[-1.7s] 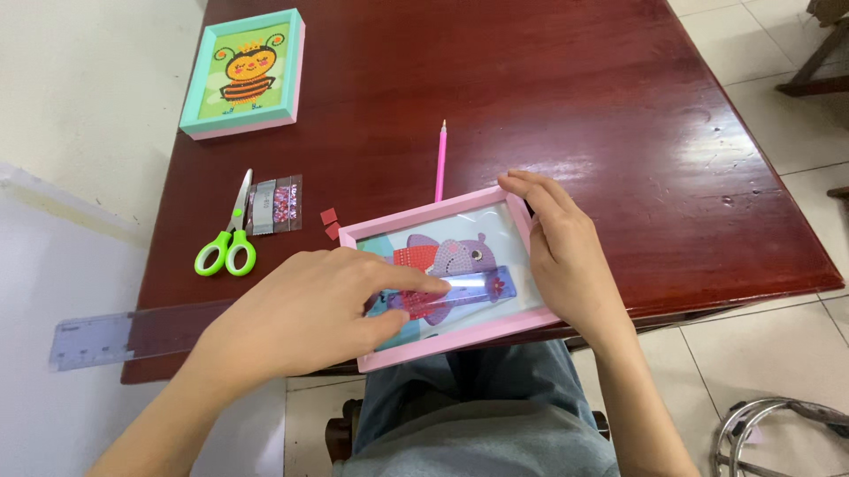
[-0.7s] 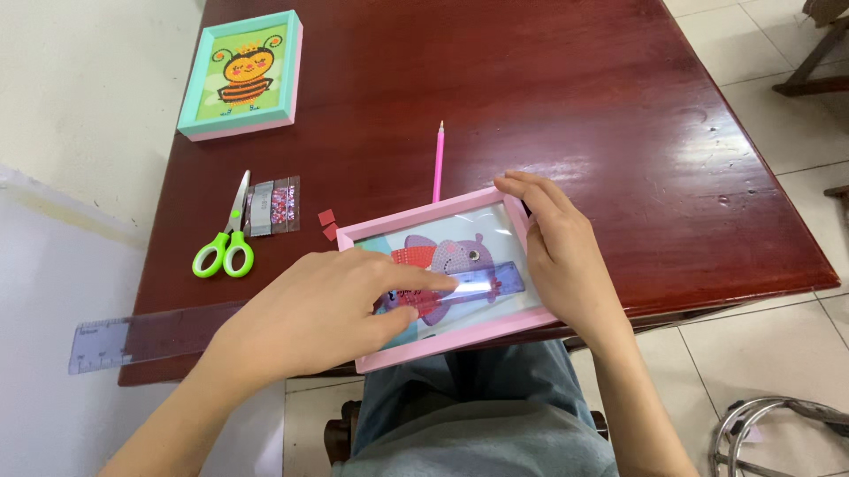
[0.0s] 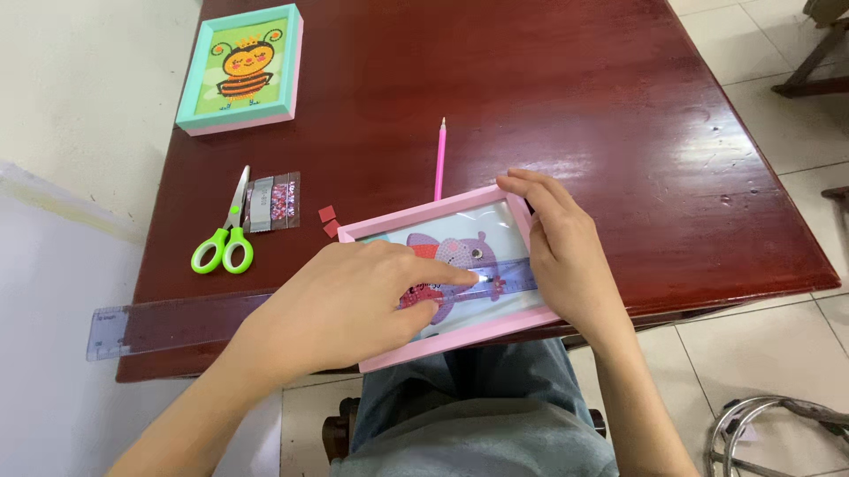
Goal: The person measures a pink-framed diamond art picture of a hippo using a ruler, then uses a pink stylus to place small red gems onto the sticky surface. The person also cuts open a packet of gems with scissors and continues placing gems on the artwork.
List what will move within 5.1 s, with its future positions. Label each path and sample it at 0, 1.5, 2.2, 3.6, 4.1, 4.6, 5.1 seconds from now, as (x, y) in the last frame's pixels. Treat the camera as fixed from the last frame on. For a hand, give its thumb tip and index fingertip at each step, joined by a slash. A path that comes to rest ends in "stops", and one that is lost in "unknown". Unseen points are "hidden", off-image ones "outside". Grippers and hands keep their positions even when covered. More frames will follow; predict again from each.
transparent blue ruler: (312, 305) (321, 330) (300, 332) (269, 341) (272, 342) (252, 345) (252, 349)
left hand: (425, 298)/(474, 281) (419, 327)/(476, 304) (401, 331)/(456, 308) (375, 340)/(434, 316) (375, 340)/(437, 316) (357, 345)/(423, 319) (355, 344)/(420, 321)
right hand: (550, 225)/(500, 183) (522, 222)/(496, 184) (519, 220)/(494, 186) (524, 224)/(493, 188) (521, 225)/(491, 190) (517, 224)/(489, 192) (517, 226)/(487, 195)

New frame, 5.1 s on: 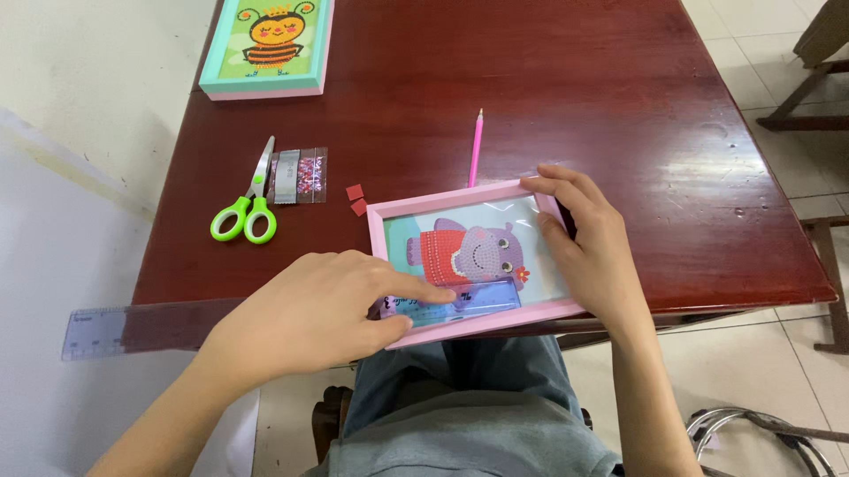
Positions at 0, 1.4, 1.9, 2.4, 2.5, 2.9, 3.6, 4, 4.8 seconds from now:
transparent blue ruler: (289, 317) (258, 324) (247, 325) (233, 328) (228, 328) (214, 332) (196, 335) (195, 337) (176, 340)
left hand: (395, 318)/(455, 302) (372, 325)/(431, 307) (359, 328)/(425, 309) (357, 329)/(417, 308) (353, 328)/(413, 311) (346, 329)/(406, 309) (334, 331)/(396, 312) (336, 335)/(396, 312) (324, 336)/(386, 314)

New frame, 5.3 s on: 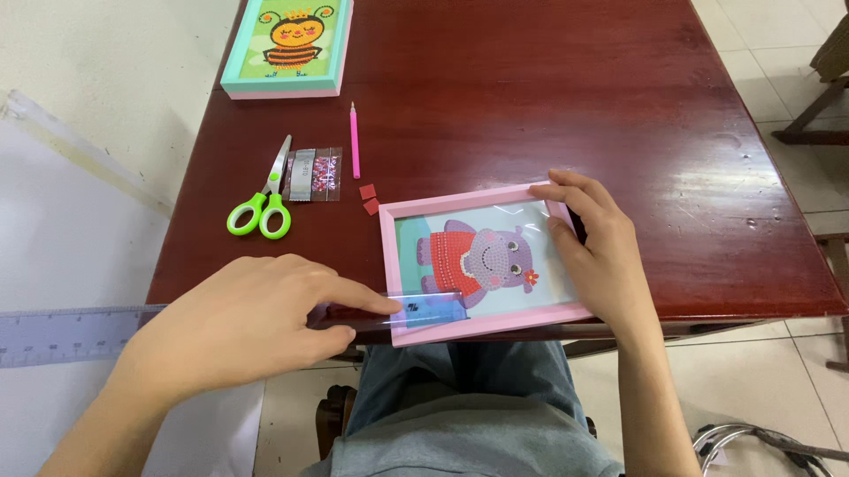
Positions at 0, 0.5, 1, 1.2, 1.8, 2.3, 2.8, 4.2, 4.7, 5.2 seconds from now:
transparent blue ruler: (188, 329) (175, 330) (159, 333) (155, 332) (143, 337) (109, 326) (97, 324) (93, 293) (97, 296) (166, 304)
left hand: (332, 331)/(395, 312) (327, 330)/(385, 315) (320, 330)/(375, 318) (320, 330)/(374, 318) (317, 333)/(371, 318) (296, 330)/(352, 318) (298, 330)/(352, 319) (303, 317)/(354, 317) (307, 318)/(357, 315) (335, 316)/(392, 304)

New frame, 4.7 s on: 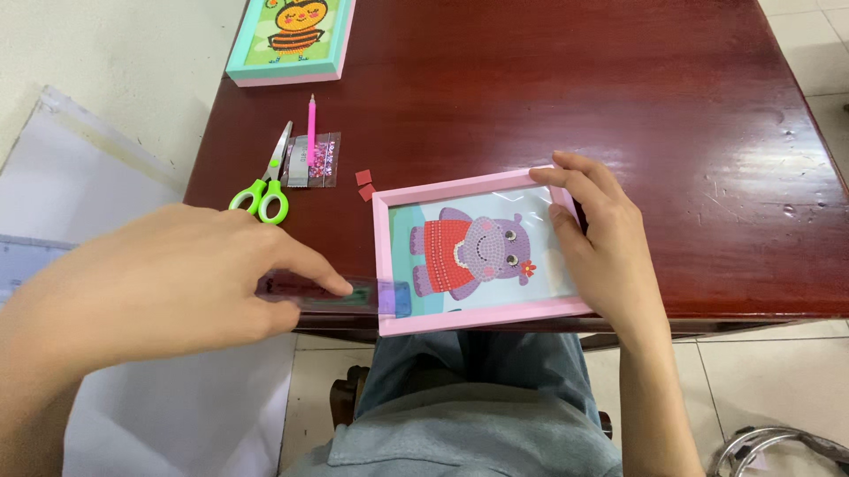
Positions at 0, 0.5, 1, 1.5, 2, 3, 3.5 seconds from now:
transparent blue ruler: (64, 276) (144, 284) (257, 304) (333, 277) (357, 264) (347, 246) (357, 227)
pink-framed hippo picture: (478, 250) (478, 250) (473, 254) (475, 252) (474, 238) (480, 176) (482, 168)
left hand: (275, 300)/(335, 299) (307, 299)/(373, 288) (332, 297)/(381, 260) (342, 276)/(343, 222) (352, 270)/(346, 222) (345, 255)/(335, 204) (355, 266)/(343, 217)
right hand: (566, 211)/(535, 177) (560, 209)/(535, 175) (617, 177)/(612, 147) (424, 352)/(406, 317) (400, 311)/(400, 299) (551, 244)/(521, 254) (565, 186)/(562, 182)

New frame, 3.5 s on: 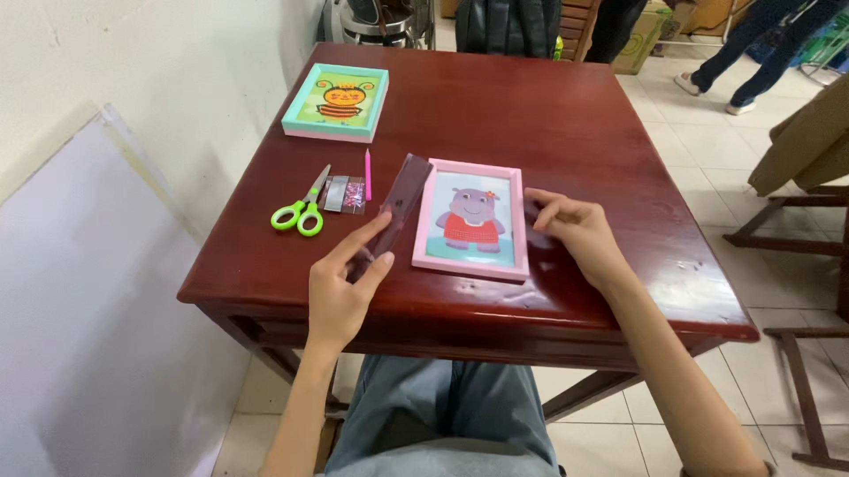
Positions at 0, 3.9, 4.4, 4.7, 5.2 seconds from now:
transparent blue ruler: (371, 246) (627, 214) stops
pink stylus pen: (367, 175) (369, 179) (374, 176) (373, 184) (404, 139)
right hand: (534, 232)/(533, 227) (358, 162)/(368, 148) (378, 168)/(372, 165) (378, 180)/(381, 175) (411, 145)/(415, 146)

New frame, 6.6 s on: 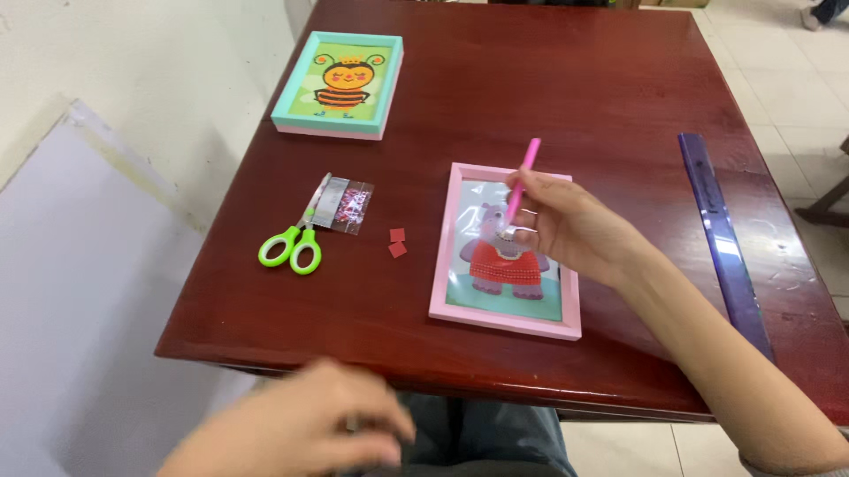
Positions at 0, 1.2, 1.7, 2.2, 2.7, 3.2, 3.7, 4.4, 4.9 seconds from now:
pink stylus pen: (521, 182) (554, 190) (564, 188) (574, 170) (560, 202) (559, 205) (562, 203) (560, 189) (553, 185)
small red wax square: (397, 249) (395, 245) (407, 215) (502, 145) (508, 183) (505, 190) (509, 189) (508, 189) (510, 181)
left hand: (398, 449)/(408, 440) (393, 253)/(390, 245) (414, 228)/(412, 221) (499, 146)/(497, 139) (511, 193)/(518, 171) (504, 197)/(513, 181) (504, 199)/(504, 195) (502, 195)/(503, 196) (507, 191)/(508, 179)
right hand: (521, 172)/(510, 186) (538, 179)/(557, 193) (540, 177)/(557, 189) (532, 150)/(508, 161) (512, 190)/(507, 194) (511, 195)/(505, 203) (516, 190)/(506, 198) (515, 188)/(509, 197) (518, 183)/(512, 187)

